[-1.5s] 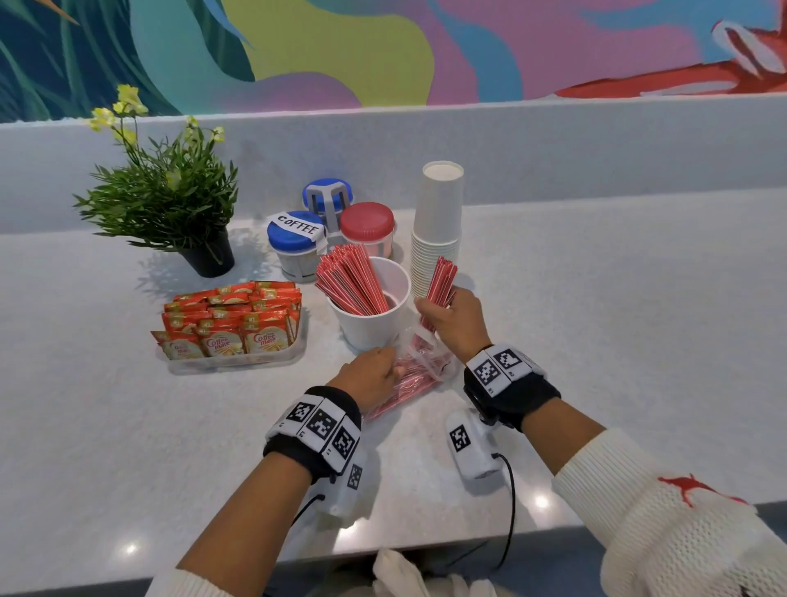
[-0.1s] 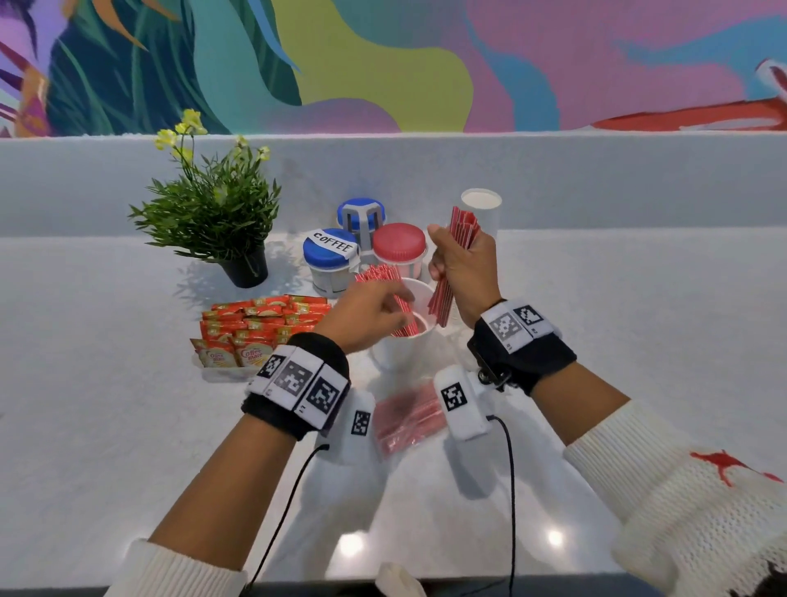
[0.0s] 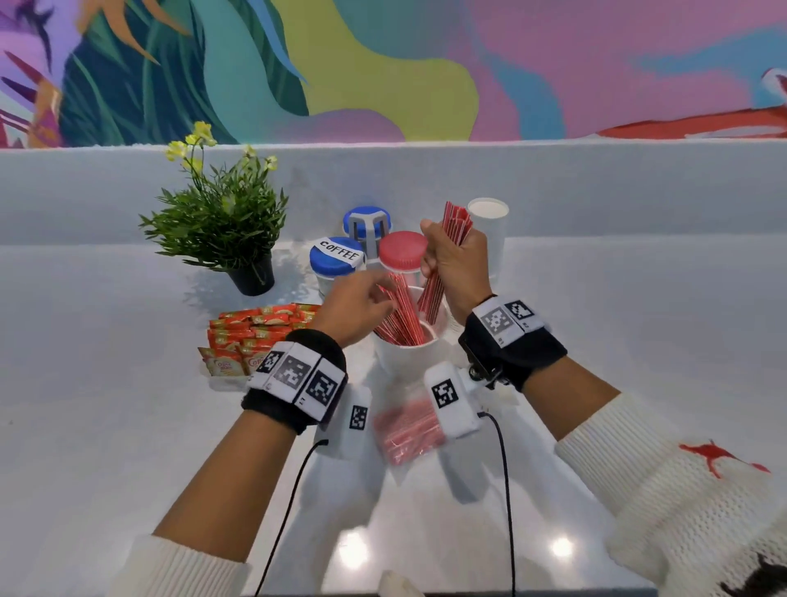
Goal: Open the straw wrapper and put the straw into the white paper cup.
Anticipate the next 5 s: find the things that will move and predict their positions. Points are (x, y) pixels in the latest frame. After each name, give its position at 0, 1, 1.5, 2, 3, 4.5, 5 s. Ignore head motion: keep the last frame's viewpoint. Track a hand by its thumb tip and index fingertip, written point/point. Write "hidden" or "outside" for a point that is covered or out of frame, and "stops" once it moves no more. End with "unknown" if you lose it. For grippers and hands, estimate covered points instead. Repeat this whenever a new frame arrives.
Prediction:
clear plastic straw bag: (409, 430) (409, 430) (409, 430) (409, 430) (409, 430) (451, 397) (458, 392)
handful of red straws: (443, 262) (396, 305) hidden hidden hidden hidden hidden
left hand: (397, 300)/(398, 284) (350, 289)/(356, 282) (360, 278)/(369, 288) (378, 298)/(367, 267) (400, 309)/(370, 255) (426, 422)/(418, 388) (429, 405)/(431, 386)
right hand: (424, 225)/(430, 254) (369, 282)/(376, 292) (407, 288)/(409, 274) (385, 323)/(409, 258) (396, 305)/(395, 261) (478, 385)/(471, 397) (476, 361)/(476, 360)

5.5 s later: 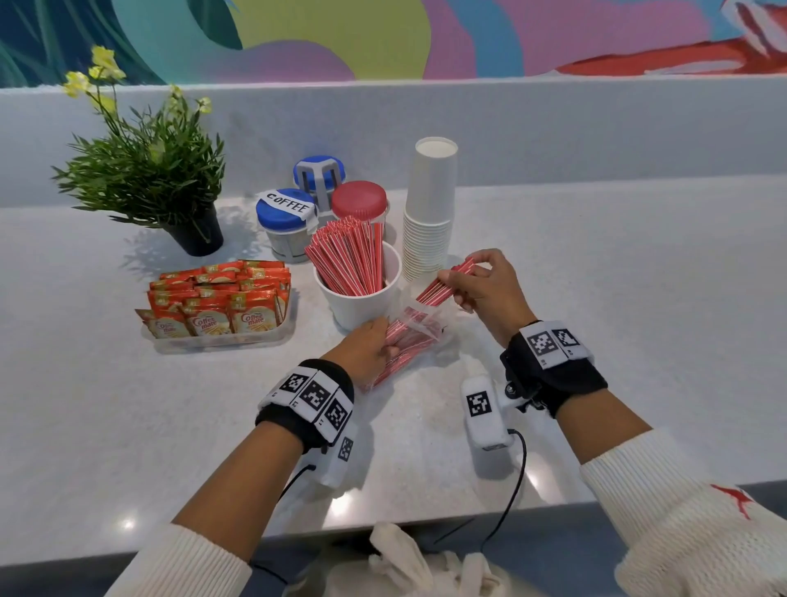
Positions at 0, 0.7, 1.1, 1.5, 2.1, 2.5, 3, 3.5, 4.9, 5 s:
clear plastic straw bag: (414, 337) (414, 348) (414, 354) (411, 354) (357, 360) stops
handful of red straws: (437, 292) (449, 273) (468, 264) (447, 290) (420, 217) (352, 236) (351, 242) hidden hidden hidden
large bundle of red straws: (349, 257) (349, 257) (349, 257) (349, 257) (359, 254) (337, 259) (345, 257) (350, 252) (361, 264) (364, 264)
left hand: (397, 349)/(396, 334) (397, 349)/(394, 329) (393, 363)/(414, 324) (389, 368)/(409, 324) (361, 258)/(366, 257) (323, 253)/(309, 224) (303, 225)/(317, 227) (300, 210)/(312, 201) (345, 246)/(340, 210) (342, 250)/(333, 207)
right hand: (442, 274)/(464, 264) (435, 270)/(431, 284) (443, 238)/(451, 254) (424, 259)/(431, 279) (400, 171)/(405, 195) (330, 191)/(334, 215) (325, 232)/(332, 256) (324, 272)/(336, 271) (358, 248)/(363, 206) (364, 246)/(369, 204)

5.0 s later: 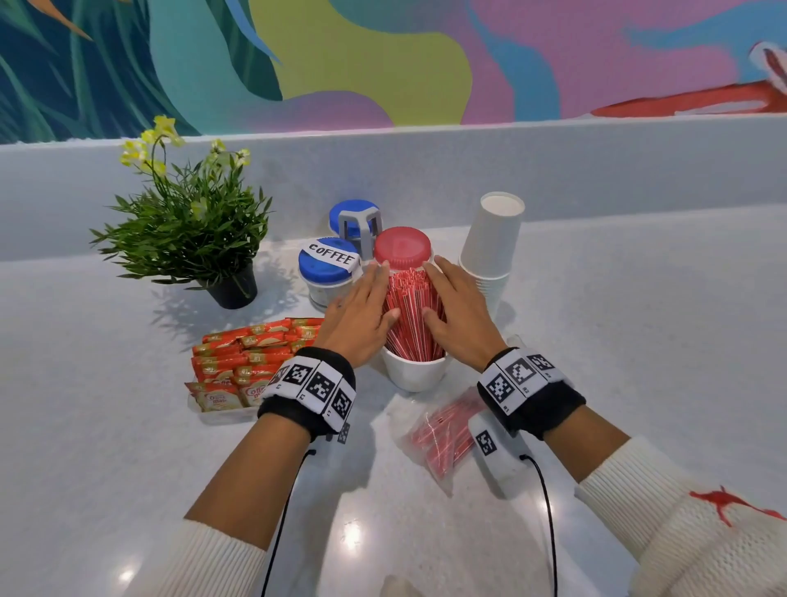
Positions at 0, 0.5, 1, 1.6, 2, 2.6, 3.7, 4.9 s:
clear plastic straw bag: (441, 436) (441, 436) (494, 412) (500, 410) (502, 415) (505, 410) (503, 408) (441, 427)
handful of red straws: hidden hidden hidden hidden hidden (510, 404) (543, 341) (511, 288)
left hand: (400, 307)/(386, 261) (477, 314)/(472, 318) (468, 440)/(456, 391) (457, 416)/(444, 398) (463, 418)/(459, 404) (479, 415)/(468, 398) (482, 409)/(474, 369) (453, 316)/(447, 294)
right hand: (424, 303)/(426, 259) (523, 301)/(518, 291) (503, 388)/(481, 377) (497, 394)/(506, 413) (508, 399)/(494, 409) (508, 385)/(503, 386) (523, 329)/(524, 350) (497, 225)/(501, 281)

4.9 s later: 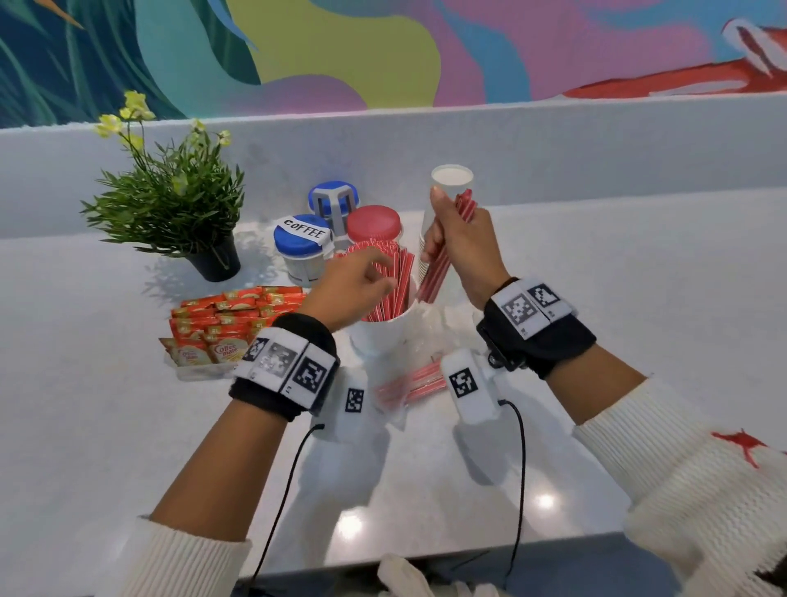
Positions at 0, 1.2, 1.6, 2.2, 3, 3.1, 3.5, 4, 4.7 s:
clear plastic straw bag: (413, 382) (413, 382) (413, 382) (413, 382) (413, 382) (413, 382) (413, 382) (413, 382) (441, 355)
large bundle of red straws: (386, 282) (376, 285) (365, 283) (369, 286) (367, 283) (365, 285) (369, 285) (369, 278) (369, 278)
left hand: (397, 277)/(397, 258) (350, 264)/(342, 239) (341, 272)/(343, 231) (349, 273)/(347, 240) (348, 269)/(343, 237) (353, 274)/(343, 239) (345, 272)/(336, 238) (407, 282)/(415, 283) (408, 379)/(408, 347)
right hand: (433, 189)/(434, 240) (392, 251)/(394, 245) (365, 278)/(368, 234) (373, 269)/(373, 232) (354, 272)/(367, 225) (355, 263)/(363, 223) (365, 262)/(362, 233) (462, 268)/(461, 273) (471, 355)/(463, 370)

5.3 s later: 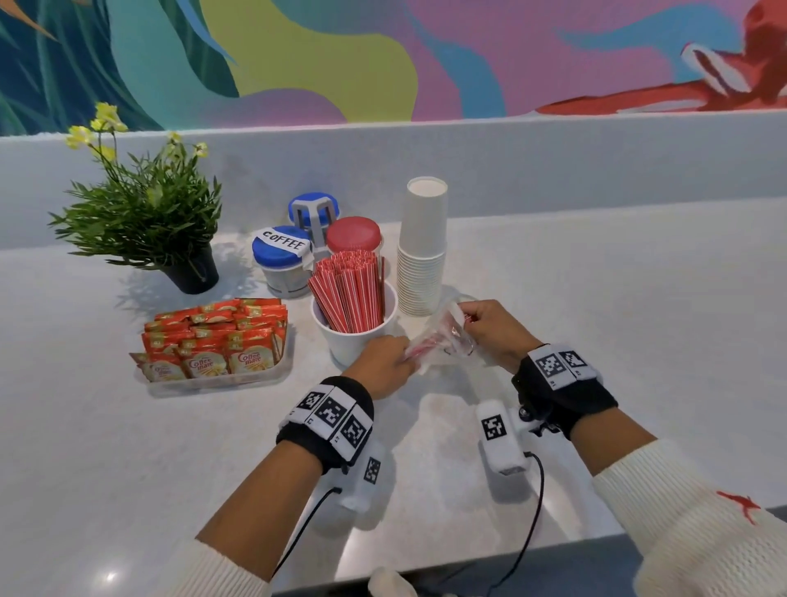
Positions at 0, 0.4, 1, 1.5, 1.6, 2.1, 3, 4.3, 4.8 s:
clear plastic straw bag: (439, 338) (452, 337) (483, 349) (499, 311) (499, 312) (503, 321) stops
handful of red straws: (437, 337) (473, 315) (528, 309) (472, 326) (480, 322) (455, 258) hidden hidden hidden
left hand: (415, 356)/(405, 361) (419, 359)/(418, 357) (440, 372)/(448, 359) (430, 385)/(431, 353) (430, 383)/(428, 352) (402, 276)/(405, 263) (318, 263)/(322, 257) (327, 261)/(330, 231) (323, 278)/(316, 271)
right hand: (453, 336)/(441, 335) (452, 311)/(459, 325) (516, 295)/(516, 326) (459, 318)/(465, 331) (469, 312)/(473, 323) (443, 249)/(444, 274) (342, 268)/(347, 265) (337, 304)/(349, 241) (356, 268)/(363, 225)

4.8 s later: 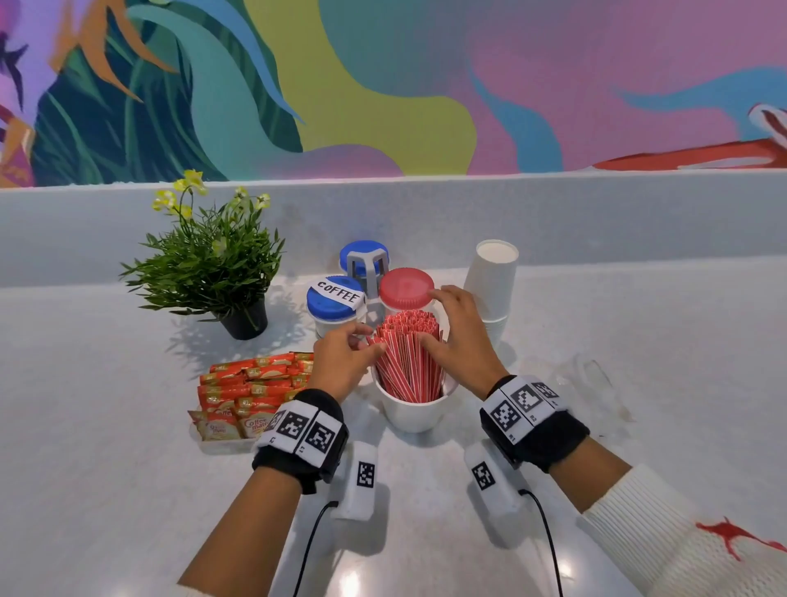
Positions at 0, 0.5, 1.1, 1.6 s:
large bundle of red straws: (407, 356) (407, 356) (394, 357) (406, 337)
left hand: (383, 339)/(374, 329) (392, 348)/(383, 310) (367, 309)/(397, 318) (288, 335)/(301, 323)
right hand: (419, 331)/(426, 286) (417, 358)/(415, 307) (414, 355)/(405, 312) (351, 330)/(347, 307)

